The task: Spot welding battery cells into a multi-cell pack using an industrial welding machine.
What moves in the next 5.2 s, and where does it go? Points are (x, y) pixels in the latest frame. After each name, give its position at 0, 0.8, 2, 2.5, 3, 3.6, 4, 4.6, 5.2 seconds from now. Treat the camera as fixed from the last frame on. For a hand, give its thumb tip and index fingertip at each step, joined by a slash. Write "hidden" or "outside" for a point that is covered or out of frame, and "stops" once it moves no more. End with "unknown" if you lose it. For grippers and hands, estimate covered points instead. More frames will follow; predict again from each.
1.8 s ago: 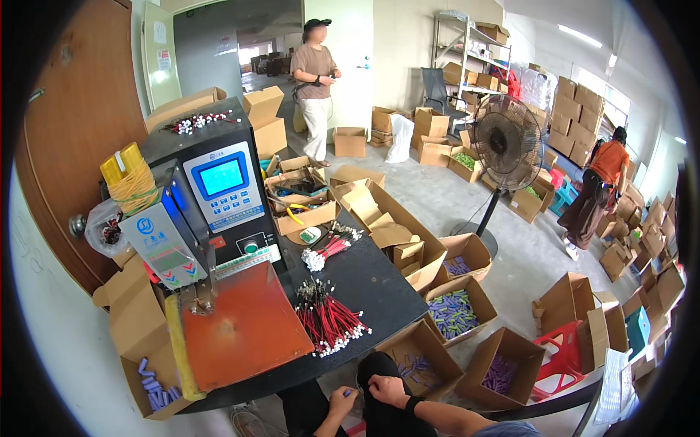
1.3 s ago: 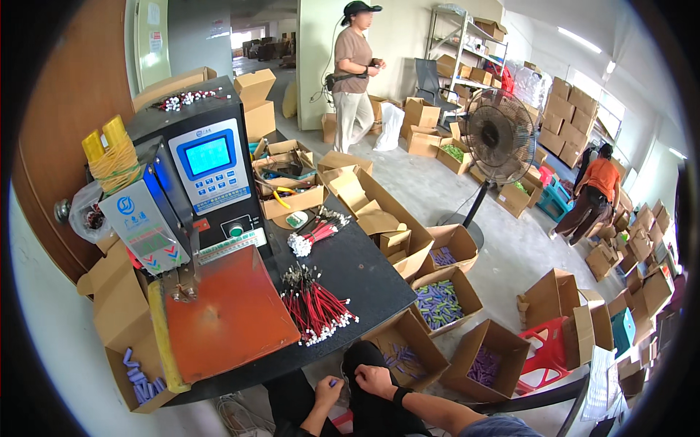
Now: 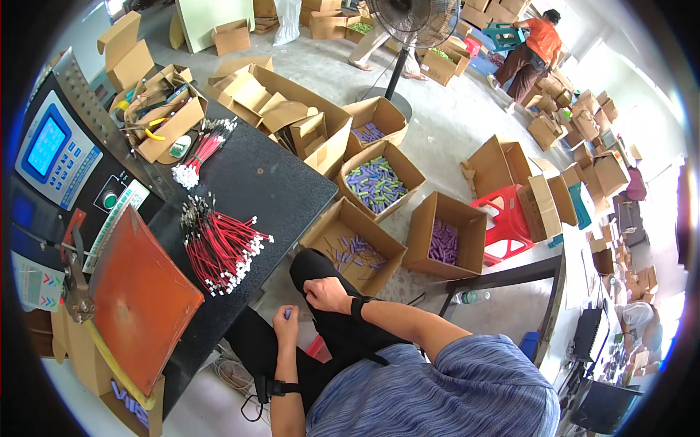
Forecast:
purple battery cell: (288, 314) (287, 313) (286, 316) (288, 315) (290, 315) (273, 333) (226, 380) (112, 339) (110, 321)
right hand: (310, 294)/(312, 292) (310, 293)/(310, 292) (308, 294)/(309, 292) (308, 294)/(309, 292) (310, 294)/(311, 291) (315, 292)/(311, 292) (303, 256)/(297, 258) (245, 210)/(254, 204) (243, 191)/(239, 180)

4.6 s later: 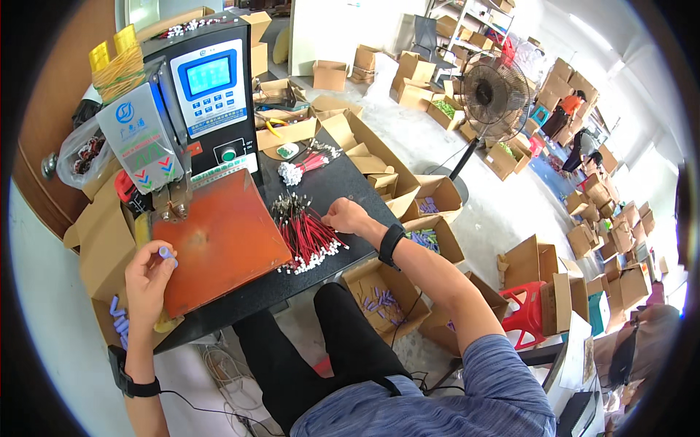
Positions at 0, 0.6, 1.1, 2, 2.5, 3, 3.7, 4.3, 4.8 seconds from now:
purple battery cell: (167, 255) (173, 241) (180, 239) (179, 240) (189, 233) (194, 230) stops
short red wire lead: hidden (325, 193) (324, 190) (319, 195) (325, 171) (228, 204) (207, 209) (202, 219) (202, 219)
left hand: (170, 262)/(169, 250) (172, 242)/(171, 229) (180, 243)/(181, 229) (184, 245)/(184, 229) (190, 242)/(192, 227) (196, 240)/(197, 225) (199, 235)/(197, 219) stops
right hand: (324, 222)/(331, 221) (330, 206)/(327, 197) (332, 198)/(331, 204) (330, 191)/(331, 192) (333, 169)/(333, 170) (244, 205)/(246, 205) (212, 206)/(211, 204) (209, 218)/(209, 216) (207, 220)/(207, 217)

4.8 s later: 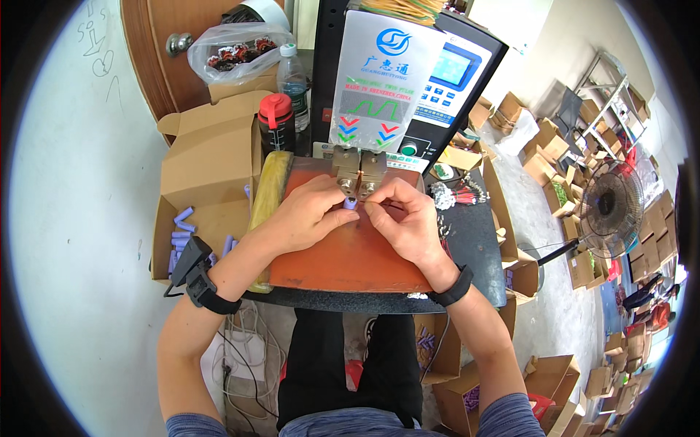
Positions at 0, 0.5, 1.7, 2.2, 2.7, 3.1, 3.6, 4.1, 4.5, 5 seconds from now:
left hand: (354, 217)/(352, 203) (353, 218)/(352, 204) (352, 218)/(344, 208) (352, 218)/(345, 208) (353, 216)/(349, 203) (234, 211)/(235, 200) (202, 268)/(197, 251) (201, 263)/(191, 233) (198, 267)/(186, 231) (202, 262)/(192, 217)
right hand: (368, 207)/(370, 204) (368, 208)/(370, 204) (370, 204)/(370, 199) (366, 202)/(368, 200) (367, 204)/(368, 199) (375, 197)/(377, 194) (372, 204)/(371, 199) (362, 202)/(363, 199) (354, 204)/(357, 201) (351, 202)/(354, 200)

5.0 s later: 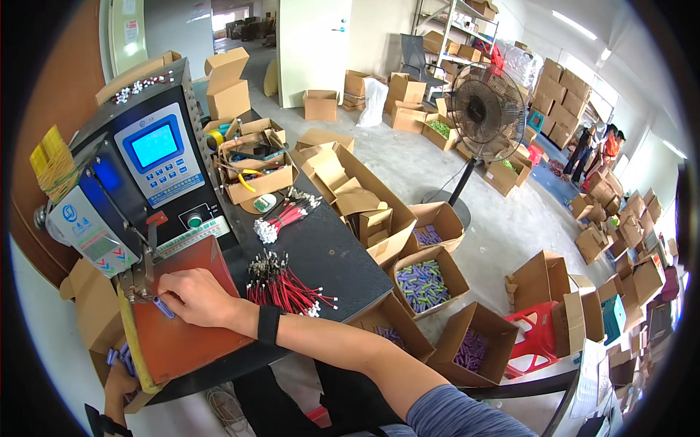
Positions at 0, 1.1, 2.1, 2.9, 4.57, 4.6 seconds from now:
purple battery cell: (164, 308) (166, 305) (164, 305) (166, 302) (278, 303) (295, 305)
bunch of purple battery cells: hidden hidden (115, 359) (114, 368) (163, 311) (162, 311)
left hand: (148, 383)/(122, 352) (144, 372)/(118, 345) (121, 360)/(118, 348) (103, 355)/(108, 349) (180, 320)/(179, 308) (179, 320)/(178, 307)
right hand: (167, 297)/(168, 294) (170, 294)/(172, 291) (172, 291)/(171, 286) (172, 290)/(174, 286) (292, 294)/(287, 294) (311, 296)/(305, 296)

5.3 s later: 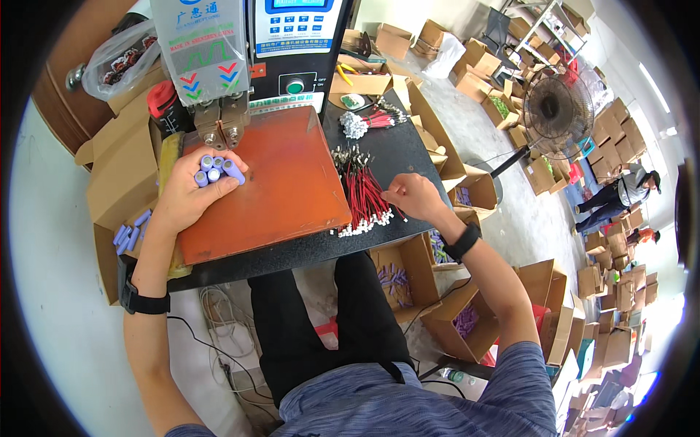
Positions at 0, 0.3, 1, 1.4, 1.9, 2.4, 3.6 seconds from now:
short red wire lead: (392, 205) (388, 196) (394, 170) (398, 150) (305, 138) (261, 143) (246, 151)
left hand: (234, 183)/(234, 169) (233, 183)/(231, 170) (236, 184)/(235, 170) (238, 184)/(240, 169) (241, 179)/(238, 165) (239, 178)/(236, 157) (251, 174)/(244, 156)
right hand: (387, 196)/(394, 195) (387, 189)/(395, 195) (404, 176)/(396, 171) (409, 150)/(409, 151) (309, 139)/(307, 141) (265, 138)/(264, 136) (250, 155)/(254, 152)

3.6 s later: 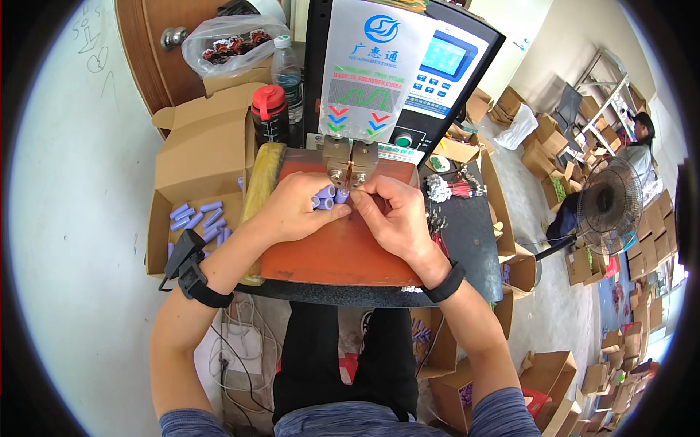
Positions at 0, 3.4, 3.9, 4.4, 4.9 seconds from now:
bunch of purple battery cells: (329, 198) hidden hidden (258, 177) (288, 193)
short red wire lead: (353, 191) hidden hidden hidden (357, 162)
right hand: (356, 197)/(360, 194) (343, 190)/(343, 187) (349, 178)/(354, 175) (343, 170)/(341, 170) (362, 179)/(368, 172)

